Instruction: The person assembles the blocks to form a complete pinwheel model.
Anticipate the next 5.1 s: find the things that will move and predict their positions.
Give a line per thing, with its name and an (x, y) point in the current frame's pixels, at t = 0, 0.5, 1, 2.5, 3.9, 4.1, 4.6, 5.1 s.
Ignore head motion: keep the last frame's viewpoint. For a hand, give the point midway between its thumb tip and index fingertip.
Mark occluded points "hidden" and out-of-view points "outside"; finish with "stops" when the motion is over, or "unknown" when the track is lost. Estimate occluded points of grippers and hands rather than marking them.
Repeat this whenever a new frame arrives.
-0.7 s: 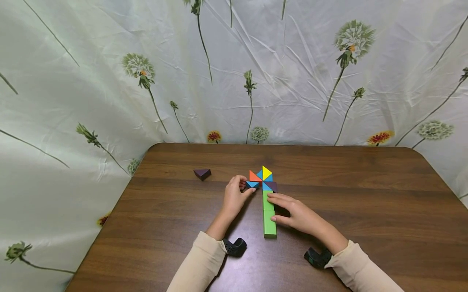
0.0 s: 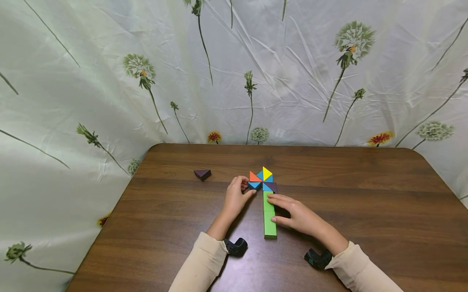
dark purple triangular block: (203, 174) (203, 174) (203, 174) (203, 174) (231, 174) (237, 179) (249, 191) (255, 195)
left hand: (250, 187) (251, 186) (251, 185) (199, 173) (228, 177) (235, 182) (248, 195) (253, 199)

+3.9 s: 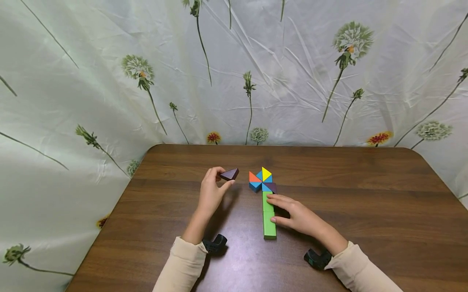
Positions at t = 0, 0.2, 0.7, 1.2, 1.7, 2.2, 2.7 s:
dark purple triangular block: (230, 174) (236, 179) (249, 191) (254, 195) (255, 195) (256, 193) (257, 191)
left hand: (227, 178) (234, 183) (247, 195) (252, 199) (252, 199) (253, 197) (253, 195)

